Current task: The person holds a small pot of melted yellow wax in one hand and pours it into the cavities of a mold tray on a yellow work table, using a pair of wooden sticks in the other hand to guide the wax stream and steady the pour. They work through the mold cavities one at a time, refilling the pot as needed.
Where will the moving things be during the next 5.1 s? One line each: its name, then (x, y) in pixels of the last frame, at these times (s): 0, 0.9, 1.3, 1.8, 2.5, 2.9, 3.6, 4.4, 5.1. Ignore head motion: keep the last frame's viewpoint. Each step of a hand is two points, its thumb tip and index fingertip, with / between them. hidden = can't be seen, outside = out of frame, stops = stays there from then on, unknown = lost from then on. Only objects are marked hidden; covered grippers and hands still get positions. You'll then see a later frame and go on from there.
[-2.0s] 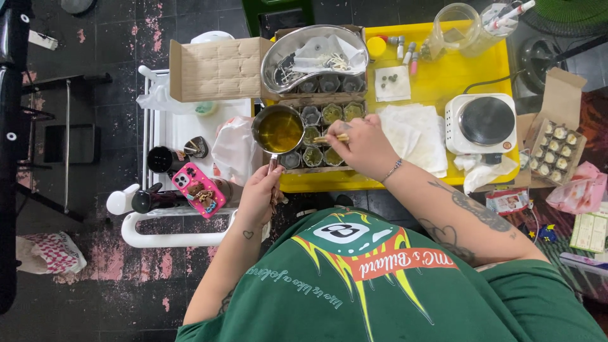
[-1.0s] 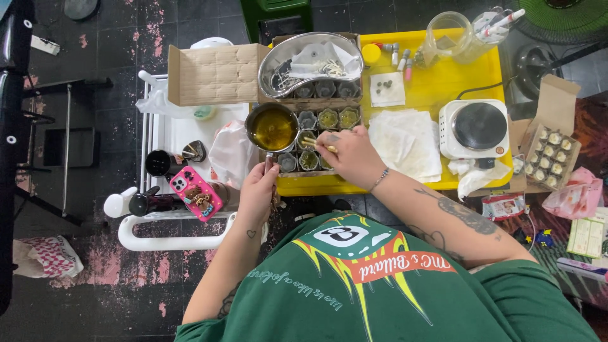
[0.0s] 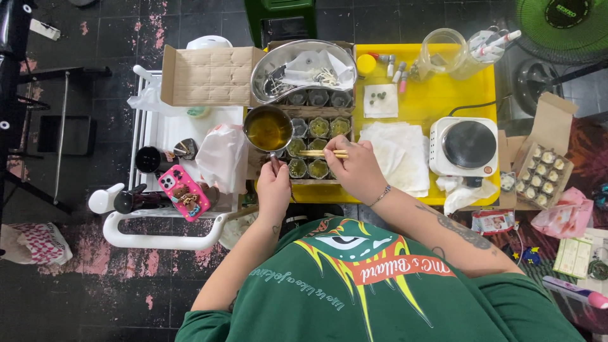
small steel pot with brown handle: (268, 128) (271, 123) (272, 123) (273, 121) (273, 122) (272, 129) (259, 141) (262, 145) (263, 147)
pair of wooden chopsticks: (324, 154) (325, 153) (326, 153) (327, 153) (327, 153) (335, 126) (312, 118) (317, 109) (318, 113)
left hand: (285, 164)/(286, 166) (286, 162)/(283, 161) (287, 162)/(284, 161) (287, 162)/(282, 160) (287, 162)/(283, 160) (280, 166)/(284, 165) (268, 181)/(274, 180) (270, 184)/(276, 182) (271, 185)/(276, 182)
right hand: (326, 154)/(329, 155) (327, 155)/(330, 155) (327, 155)/(331, 155) (328, 155)/(331, 155) (328, 155)/(331, 156) (341, 123)/(344, 126) (308, 114)/(312, 112) (313, 106)/(317, 106) (314, 110)/(317, 109)

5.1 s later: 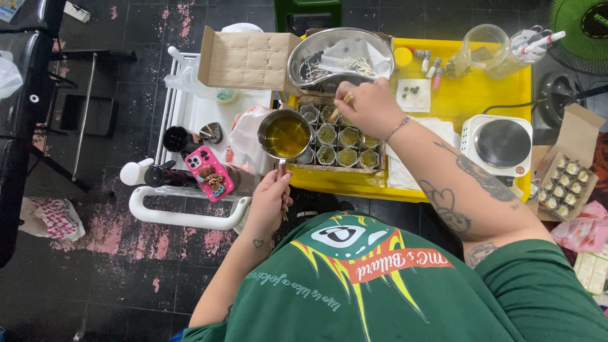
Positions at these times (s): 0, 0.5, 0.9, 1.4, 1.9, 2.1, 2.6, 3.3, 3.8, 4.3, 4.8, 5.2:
small steel pot with brown handle: (284, 135) (289, 136) (296, 137) (336, 146) (414, 147) (426, 149) stops
pair of wooden chopsticks: (341, 106) (346, 102) (350, 104) (389, 99) (473, 162) (477, 169) (470, 171) (457, 158) (465, 165) (466, 166) (472, 169) (471, 167)
small faceted glass candle cup: (330, 114) (330, 114) (330, 114) (330, 114) (330, 114) (330, 114) (330, 114) (330, 114) (340, 109) (342, 107) (347, 107) (403, 106)
left hand: (286, 175)/(292, 173) (289, 177)/(294, 176) (294, 179)/(299, 178) (321, 187)/(325, 187) (392, 187)/(392, 188) (406, 188)/(405, 190) (410, 192)/(401, 189) (341, 124)/(321, 110) (339, 120)/(317, 108) (341, 122)/(322, 107) (344, 121)/(322, 104) (385, 123)/(371, 101)
right hand: (337, 103)/(340, 103) (341, 97)/(343, 101) (347, 98)/(349, 101) (395, 91)/(394, 98) (485, 162)/(481, 165) (485, 171)/(481, 175) (477, 174)/(474, 175) (462, 167)/(460, 168) (469, 172)/(466, 175) (472, 172)/(466, 177) (477, 175)/(473, 176) (478, 173)/(473, 175)

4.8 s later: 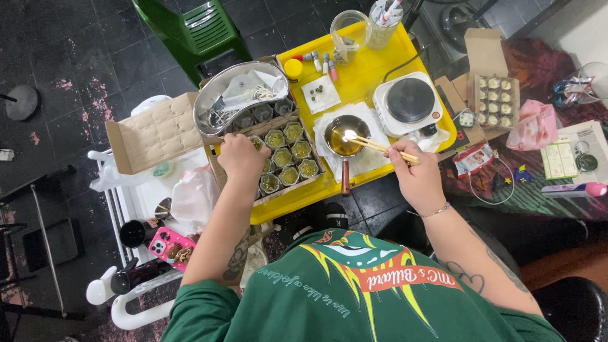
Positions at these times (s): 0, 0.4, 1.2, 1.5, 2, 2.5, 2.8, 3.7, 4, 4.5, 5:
small faceted glass candle cup: (256, 143) (294, 126) (324, 108) (325, 108) (324, 107) (323, 120) (337, 135) (343, 133) (336, 135) (282, 141) (255, 146)
left hand: (268, 151)/(242, 146) (300, 139)/(278, 126) (322, 123)/(315, 103) (325, 124)/(319, 104) (328, 119)/(321, 100) (327, 133)/(318, 111) (337, 149)/(334, 127) (345, 148)/(340, 125) (344, 150)/(334, 127) (295, 149)/(277, 134) (267, 153)/(246, 142)
right hand: (389, 152)/(388, 154) (391, 149)/(390, 152) (393, 154)/(391, 154) (394, 154)/(393, 153) (395, 153)/(392, 153) (397, 150)/(394, 152) (396, 152)/(394, 152) (402, 153)/(399, 154) (404, 151)/(402, 153) (395, 151)/(393, 154) (394, 153)/(392, 156)

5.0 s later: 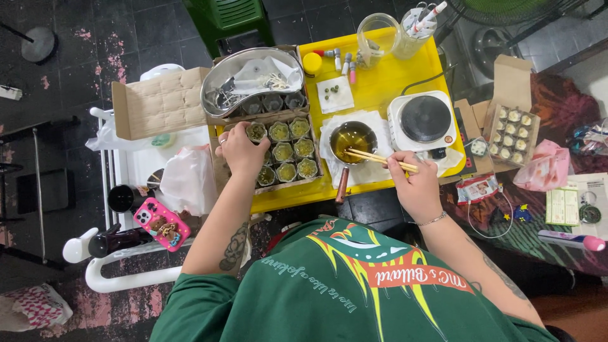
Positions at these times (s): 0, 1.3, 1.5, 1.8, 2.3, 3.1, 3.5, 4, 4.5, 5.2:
small steel pot with brown handle: (353, 143) (353, 143) (353, 143) (353, 143) (353, 143) (347, 146) (349, 146) (289, 155) (261, 161) (356, 136)
pair of wooden chopsticks: (382, 160) (372, 151) (373, 151) (374, 150) (376, 152) (368, 157) (378, 153) (335, 161) (301, 159) (401, 157)
left hand: (266, 141)/(247, 126) (275, 153)/(258, 144) (257, 144)/(237, 133) (264, 144)/(238, 135) (264, 146)/(239, 137) (351, 186)/(345, 193) (342, 183)/(340, 191) (274, 203)/(281, 200) (248, 209)/(247, 217) (336, 171)/(334, 180)
right hand: (390, 163)/(387, 165) (376, 155)/(376, 155) (379, 155)/(378, 154) (379, 155)/(379, 155) (381, 155)/(381, 156) (369, 156)/(372, 159) (386, 152)/(386, 159) (349, 156)/(344, 167) (322, 154)/(315, 164) (424, 159)/(413, 161)

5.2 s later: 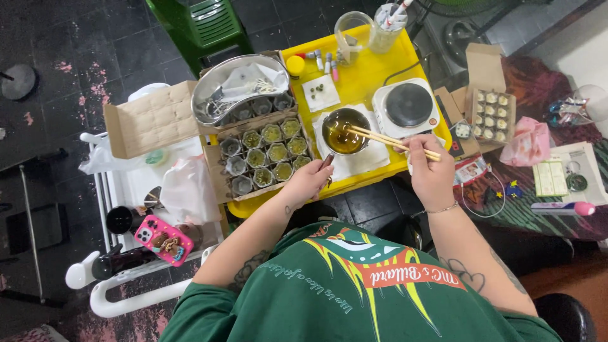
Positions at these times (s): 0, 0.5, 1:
pair of wooden chopsticks: (392, 143) (406, 165) (370, 176)
right hand: (414, 141)/(404, 145) (430, 163)/(425, 171) (377, 182)/(378, 183)

